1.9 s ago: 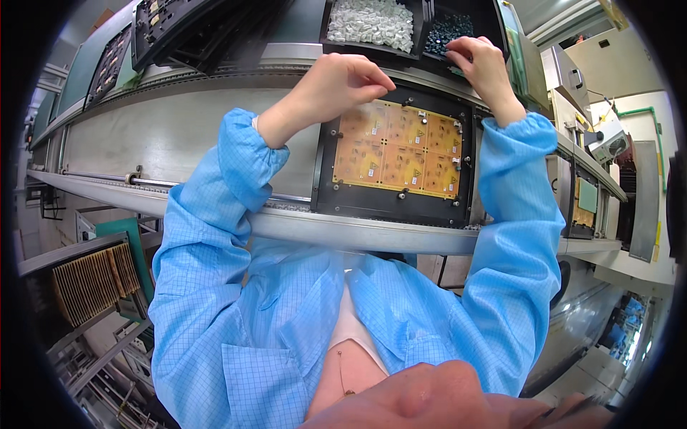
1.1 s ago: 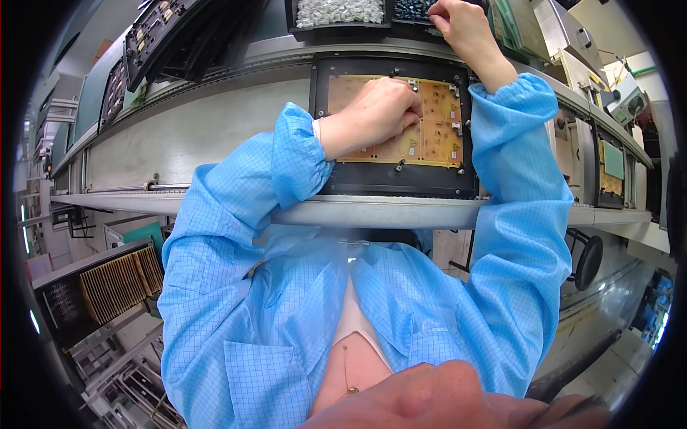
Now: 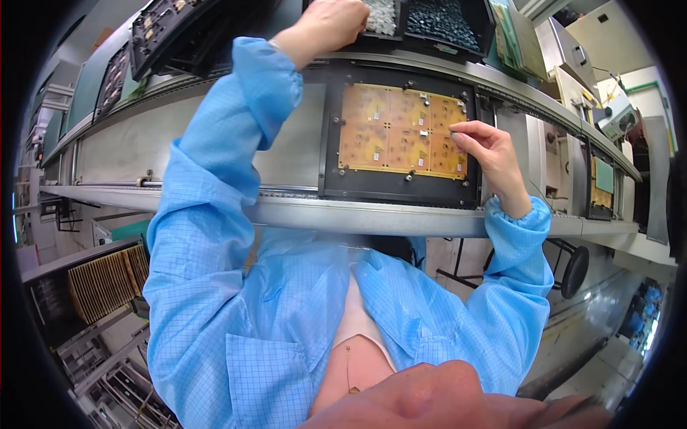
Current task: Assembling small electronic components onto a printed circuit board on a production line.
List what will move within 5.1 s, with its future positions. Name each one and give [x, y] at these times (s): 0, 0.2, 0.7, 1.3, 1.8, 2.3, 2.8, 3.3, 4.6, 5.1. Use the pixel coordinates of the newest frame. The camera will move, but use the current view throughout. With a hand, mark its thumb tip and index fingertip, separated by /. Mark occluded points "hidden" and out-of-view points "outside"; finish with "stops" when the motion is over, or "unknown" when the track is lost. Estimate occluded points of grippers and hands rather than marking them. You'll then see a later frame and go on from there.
small white connector: hidden hidden [389, 56] [376, 61] [398, 86] hidden hidden hidden [421, 90] [421, 90]
small dark capacitor: [451, 132] [446, 135] [443, 142] [441, 140] [447, 145] stops
small dark capacitor: hidden hidden hidden hidden hidden [467, 35] [461, 75] [433, 86] [430, 109] [419, 99]
left hand: [364, 25]/[356, 22] [362, 31]/[353, 30] [391, 54]/[392, 46] [377, 63]/[375, 58] [394, 94]/[395, 88] [398, 86]/[399, 84] [396, 87]/[397, 85] [397, 88]/[395, 87] [403, 18]/[396, 12] [394, 29]/[387, 25]
right hand: [459, 136]/[452, 127] [454, 140]/[448, 132] [452, 145]/[450, 139] [450, 137]/[451, 130] [460, 33]/[464, 30] [462, 36]/[465, 36] [455, 75]/[459, 75] [443, 91]/[440, 89] [442, 108]/[445, 105] [438, 103]/[444, 101]

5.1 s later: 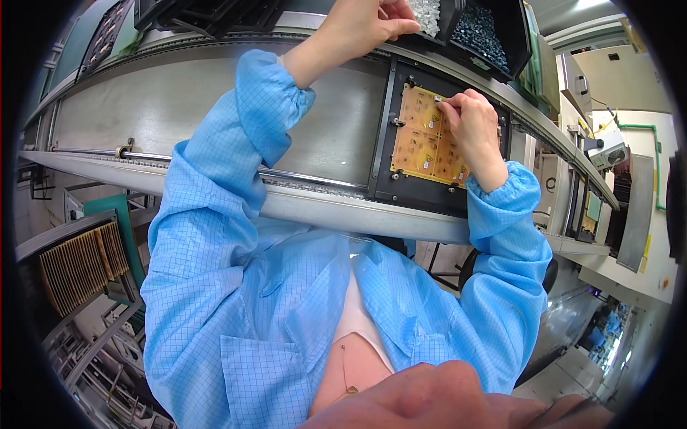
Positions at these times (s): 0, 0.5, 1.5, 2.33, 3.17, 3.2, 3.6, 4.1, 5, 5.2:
black PCB carrier tray: [440, 139] [440, 139] [440, 139] [440, 139] [440, 139] [440, 139] [440, 139] [440, 139] [460, 135] [448, 132]
yellow circuit board panel: [440, 136] [440, 136] [440, 136] [440, 136] [440, 136] [440, 136] [440, 136] [440, 136] [464, 133] [453, 129]
small white connector: [418, 24] [420, 96] hidden [433, 121] [444, 133] stops
small dark capacitor: hidden hidden [480, 100] [465, 127] [446, 143] [445, 143] [445, 142] [446, 141] [311, 135] [311, 135]
left hand: [415, 26]/[408, 20] [408, 97]/[407, 96] [416, 115]/[415, 111] [414, 121]/[414, 116] [392, 129]/[393, 127] [392, 129]/[393, 127] [392, 136]/[393, 133] [391, 141]/[396, 139] [382, 148]/[401, 148] [364, 143]/[386, 143]
right hand: [444, 105]/[450, 103] [475, 43]/[478, 38] [462, 102]/[457, 95] [457, 128]/[449, 120] [451, 142]/[448, 137] [451, 142]/[448, 137] [452, 142]/[449, 136] [453, 141]/[450, 137] [464, 133]/[466, 129] [454, 138]/[451, 134]

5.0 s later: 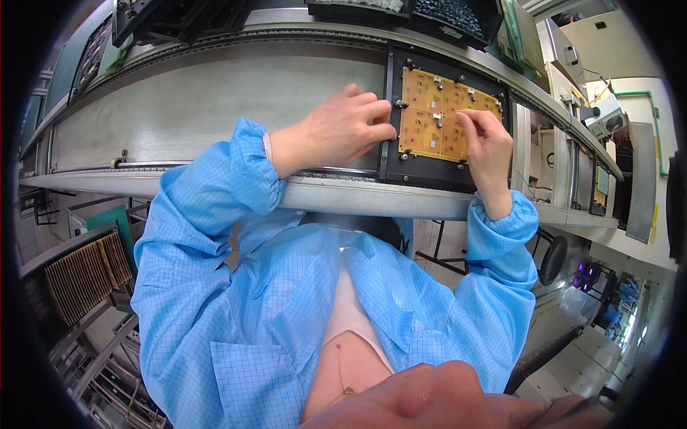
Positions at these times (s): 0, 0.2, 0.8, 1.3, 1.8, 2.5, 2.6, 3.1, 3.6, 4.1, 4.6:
black PCB carrier tray: [449, 119] [436, 117] [343, 119] stops
yellow circuit board panel: [452, 117] [439, 114] [336, 126] stops
green cover plate: hidden hidden hidden [139, 20] hidden [374, 86] [377, 87] [381, 89] [369, 95] [370, 93] [358, 105]
left hand: [370, 138]/[390, 137] [351, 134]/[373, 132] [194, 131]/[210, 118] [147, 31]/[126, 44] unknown
right hand: [456, 118]/[458, 114] [445, 124]/[442, 119] [457, 89]/[450, 84] [476, 116]/[470, 111] [462, 90]/[455, 84] [463, 88]/[455, 79] [463, 89]/[456, 80] [451, 90]/[446, 83] [420, 72]/[421, 69] [421, 72]/[422, 67] [399, 140]/[405, 74]

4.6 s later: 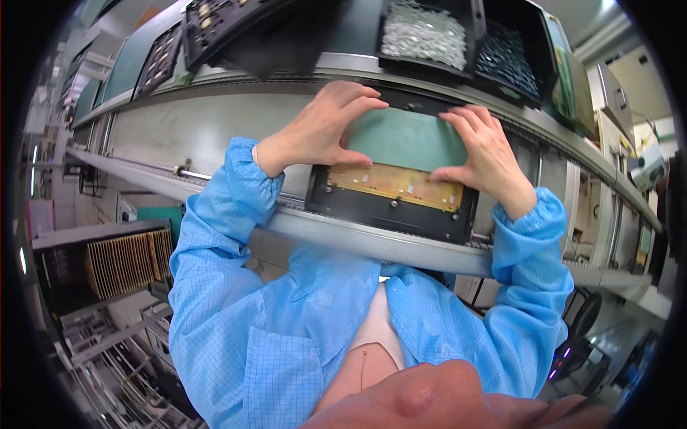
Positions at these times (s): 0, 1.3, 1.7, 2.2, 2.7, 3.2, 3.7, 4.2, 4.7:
black PCB carrier tray: [397, 166] [397, 166] [397, 166] [397, 166] [436, 162] [564, 209] stops
yellow circuit board panel: [395, 180] [395, 180] [395, 180] [395, 180] [422, 179] [563, 232] stops
green cover plate: [406, 139] [569, 203] stops
black PCB carrier tray: [231, 16] [231, 16] [231, 16] [231, 16] outside outside [305, 50] [406, 148] [418, 149]
left hand: [366, 159]/[383, 109] [347, 146]/[371, 101] [348, 143]/[370, 98] [320, 106]/[315, 90] [221, 31]/[208, 34] [226, 33]/[226, 40] [194, 70]/[205, 56] [337, 139]/[340, 129] [352, 140]/[354, 132]
right hand: [439, 173]/[446, 116] [479, 169]/[483, 152] [473, 163]/[480, 154] [435, 171]/[440, 154] [347, 218]/[363, 199] [484, 227]/[494, 225] [488, 143]/[469, 136] [485, 153]/[471, 161] [489, 157]/[479, 162]

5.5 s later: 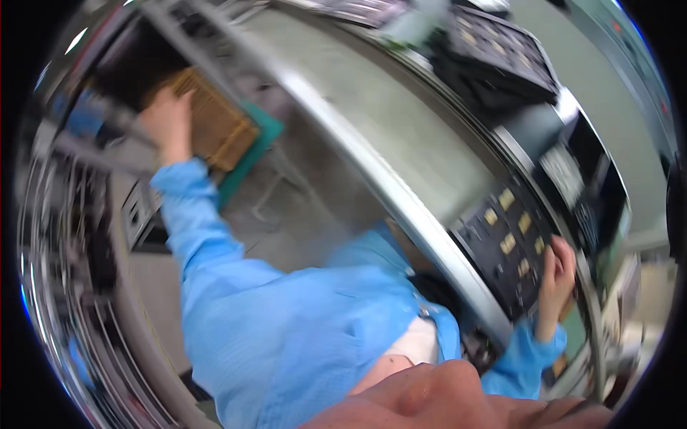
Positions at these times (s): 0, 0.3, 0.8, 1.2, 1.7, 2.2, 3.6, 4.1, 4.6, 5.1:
black PCB carrier tray: [513, 241] [535, 216] stops
yellow circuit board panel: hidden [168, 88] [554, 185] [535, 202] [525, 212] [529, 211] [533, 215] [543, 216] stops
left hand: [188, 95]/[169, 99] [169, 105]/[167, 98] [484, 204]/[496, 202] [488, 179]/[499, 172] [472, 162]/[485, 162] [473, 185]/[489, 175] [475, 193]/[488, 177] [458, 212]/[464, 201] [463, 200]/[460, 194] [487, 246]/[479, 231]
right hand: [552, 253]/[555, 242] [540, 233]/[544, 224] [533, 198]/[520, 187] [551, 204]/[544, 197] [534, 206]/[528, 204] [524, 209]/[529, 196] [503, 245]/[517, 230] [514, 287]/[523, 272] [521, 277]/[524, 270] [520, 271]/[527, 269]

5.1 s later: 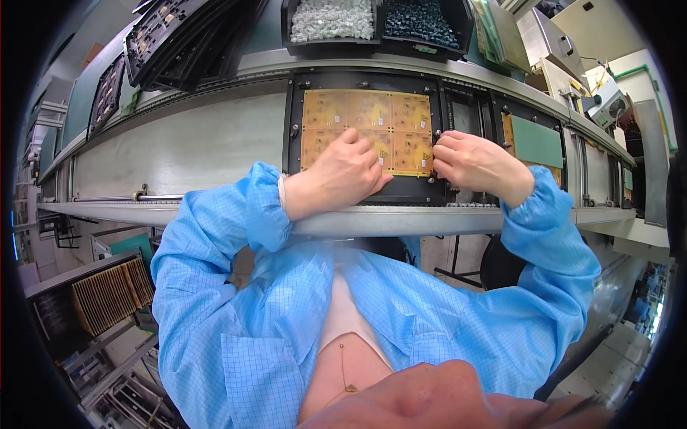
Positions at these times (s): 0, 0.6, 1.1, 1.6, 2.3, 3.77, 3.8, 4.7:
left hand: [385, 180]/[363, 174] [364, 172]/[359, 155] [320, 157]/[323, 132] [342, 143]/[322, 141] [338, 133]/[322, 129] [350, 35]/[338, 34] [349, 36]/[338, 34] [356, 25]/[356, 27]
right hand: [442, 172]/[448, 165] [448, 102]/[453, 101] [429, 97]/[434, 93] [393, 97]/[393, 95] [395, 97]/[397, 95] [420, 130]/[419, 118] [421, 116]/[421, 107] [440, 42]/[435, 35]

